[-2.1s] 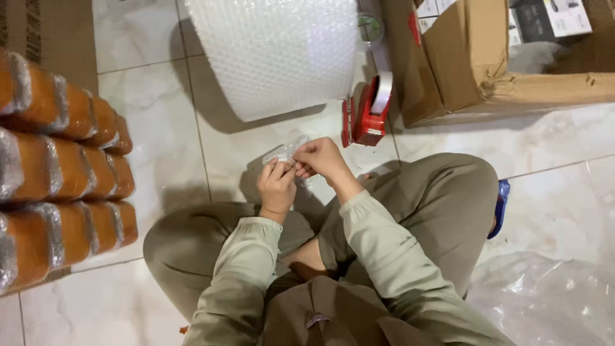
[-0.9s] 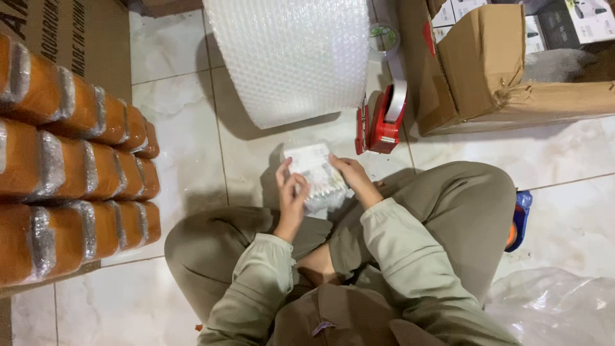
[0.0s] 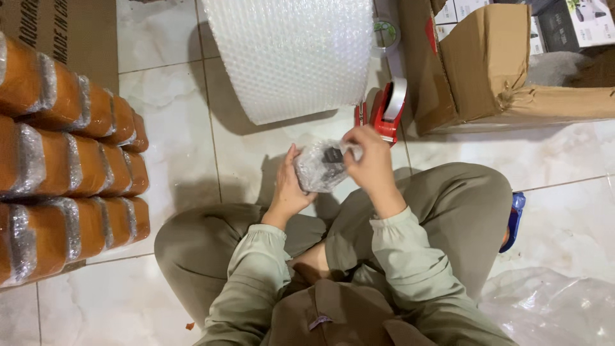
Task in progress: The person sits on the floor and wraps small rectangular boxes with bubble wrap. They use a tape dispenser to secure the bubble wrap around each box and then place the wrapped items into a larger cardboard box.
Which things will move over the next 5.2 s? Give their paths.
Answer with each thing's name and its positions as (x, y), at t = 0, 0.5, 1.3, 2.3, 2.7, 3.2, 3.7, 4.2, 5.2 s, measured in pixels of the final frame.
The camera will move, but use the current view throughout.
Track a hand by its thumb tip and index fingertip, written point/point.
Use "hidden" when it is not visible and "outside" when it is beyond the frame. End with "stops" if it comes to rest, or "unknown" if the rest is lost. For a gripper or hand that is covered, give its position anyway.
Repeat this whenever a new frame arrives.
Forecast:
small bubble-wrapped product box: (321, 168) (323, 171) (297, 147) (306, 169) (306, 172) (309, 170) (311, 178) (309, 179) (303, 177)
left hand: (315, 193)/(292, 144) (322, 197)/(295, 145) (301, 168)/(269, 153) (304, 172)/(296, 166) (303, 175)/(304, 168) (308, 183)/(311, 171) (304, 191)/(316, 186) (303, 190)/(316, 186) (310, 185)/(305, 171)
right hand: (347, 156)/(341, 144) (310, 214)/(314, 194) (342, 164)/(341, 134) (308, 163)/(324, 147) (310, 170)/(313, 159) (315, 166)/(320, 166) (390, 130)/(388, 135) (357, 146)/(354, 150) (324, 192)/(325, 182)

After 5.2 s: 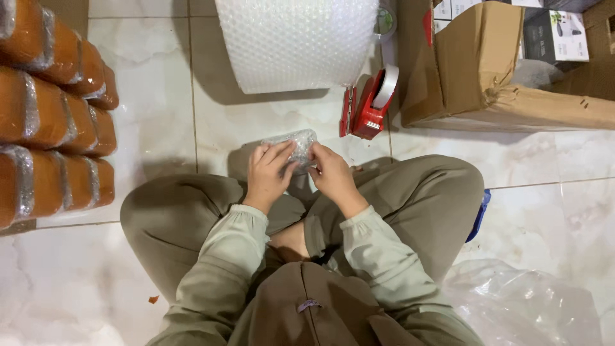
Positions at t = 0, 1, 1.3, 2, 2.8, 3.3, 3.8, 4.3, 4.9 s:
small bubble-wrapped product box: (291, 152) (305, 168) (299, 167) (270, 147) (271, 140) (250, 134) (251, 142) (258, 136) (258, 139)
blue and orange handheld tape dispenser: (480, 213) (558, 173) (341, 177) (303, 157) (297, 147) (296, 151) (303, 159) (295, 149) (294, 161)
left hand: (298, 161)/(294, 145) (295, 161)/(304, 151) (295, 162)/(306, 150) (279, 174)/(290, 130) (285, 165)/(287, 127) (267, 169)/(283, 128) (241, 155)/(243, 116) (275, 168)/(286, 132) (251, 155)/(253, 117)
right hand: (310, 169)/(313, 158) (530, 186)/(572, 179) (354, 206)/(341, 165) (322, 185)/(300, 146) (313, 177)/(295, 136) (307, 177)/(289, 142) (315, 182)/(298, 154) (308, 180)/(292, 142) (306, 185)/(291, 157)

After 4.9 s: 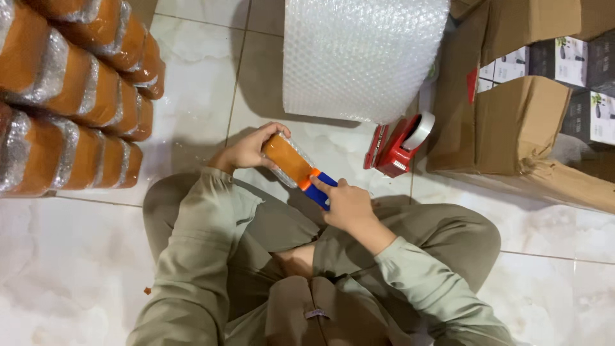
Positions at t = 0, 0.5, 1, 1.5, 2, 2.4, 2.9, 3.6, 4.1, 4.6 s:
small bubble-wrapped product box: (286, 159) (267, 155) (269, 148) (298, 179) (311, 181) outside outside outside hidden hidden
blue and orange handheld tape dispenser: (318, 187) (362, 201) (515, 280) hidden hidden hidden hidden hidden (486, 271) (486, 271)
large roll of bubble wrap: (361, 60) (361, 60) (361, 60) (361, 60) (361, 60) (361, 60) (361, 60) (361, 60) (346, 28) (336, 5)
left hand: (278, 174)/(288, 138) (259, 170)/(266, 128) (287, 164)/(274, 132) (276, 218)/(262, 170) (239, 214)/(270, 120) (221, 83)/(233, 68) (191, 66)/(223, 55) (286, 113)/(286, 110) (327, 137)/(327, 121) (317, 110)/(326, 102)
right hand: (325, 214)/(315, 183) (366, 215)/(367, 175) (516, 286)/(536, 262) (512, 230)/(528, 221) (350, 197)/(356, 161) outside outside (318, 75)/(308, 62) (344, 147)/(344, 138) (340, 143)/(338, 134)

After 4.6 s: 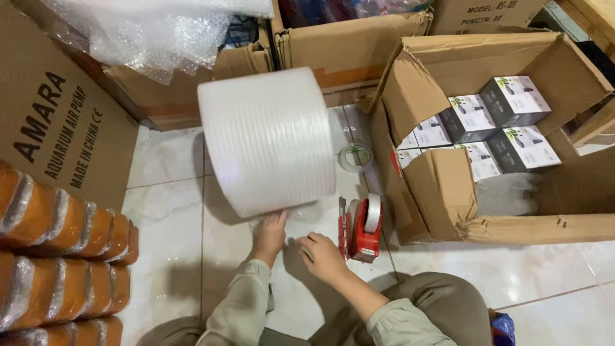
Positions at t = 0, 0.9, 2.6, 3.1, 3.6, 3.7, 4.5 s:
small white and dark product box: (524, 150) (524, 150) (537, 145) (533, 145) (593, 107) (579, 112) (264, 276)
large roll of bubble wrap: (268, 141) (262, 125) (262, 136) stops
left hand: (282, 223)/(288, 214) (294, 302)/(296, 288) unknown
right hand: (303, 255)/(299, 247) (261, 195)/(252, 164) (526, 152)/(525, 171) (517, 149)/(532, 177) (561, 108)/outside (566, 134)/outside (294, 281)/(305, 246)

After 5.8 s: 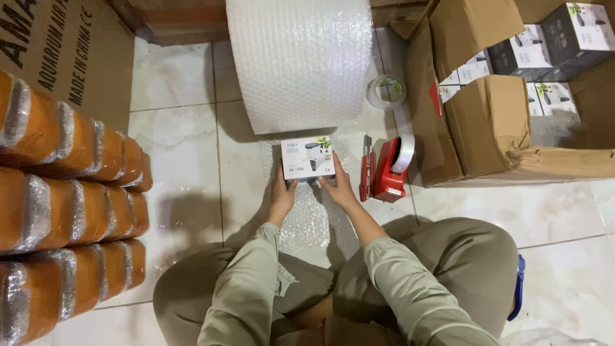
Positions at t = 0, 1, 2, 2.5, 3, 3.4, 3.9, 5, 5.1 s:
small white and dark product box: (307, 159) (319, 220) (319, 220) (319, 220) (315, 212) (314, 210) (314, 204) stops
large roll of bubble wrap: (300, 60) (300, 60) (313, 103) (314, 108) (312, 104) (312, 99) (312, 115) (309, 99) (309, 100)
left hand: (298, 179)/(281, 160) (313, 247)/(313, 209) (303, 266)/(306, 268) (292, 211)/(302, 199) (324, 245)/(322, 247) (333, 289)/(327, 290) (334, 288)/(331, 286) (295, 178)/(301, 179) (294, 177)/(300, 177)
right hand: (318, 179)/(332, 149) (330, 204)/(326, 188) (340, 255)/(333, 259) (334, 197)/(333, 197) (324, 188)/(319, 170) (323, 231)/(298, 195) (320, 232)/(300, 190) (334, 180)/(328, 176) (333, 179)/(328, 176)

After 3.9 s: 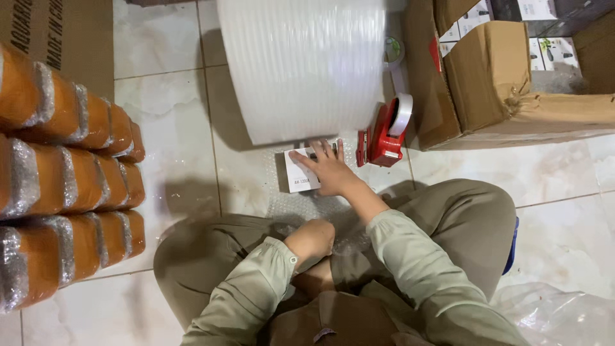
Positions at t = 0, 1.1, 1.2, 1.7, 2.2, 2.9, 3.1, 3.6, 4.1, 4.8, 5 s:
small white and dark product box: (309, 169) (311, 166) (311, 166) (311, 166) (314, 165) (315, 167) (316, 167) (306, 172) (307, 165) (325, 200) (324, 197)
large roll of bubble wrap: (303, 67) (300, 53) (300, 54) (300, 55) (303, 55) (303, 55) (303, 55) (303, 55) (308, 54) (292, 37) (292, 37)
left hand: (331, 249)/(328, 248) (289, 143)/(296, 144) (289, 143)/(295, 142) (293, 141)/(293, 137) (331, 173)/(322, 148) (310, 157)/(312, 146) (311, 153)/(314, 146) (307, 150)/(307, 149) (287, 144)/(290, 140) (300, 178)/(302, 180) (306, 170)/(304, 179)
right hand: (316, 196)/(294, 155) (329, 145)/(323, 141) (328, 145)/(323, 142) (319, 141)/(319, 139) (325, 137)/(324, 136) (314, 166)/(318, 144) (320, 157)/(325, 143) (306, 205)/(303, 146) (317, 190)/(301, 147) (322, 211)/(309, 179) (322, 201)/(308, 177)

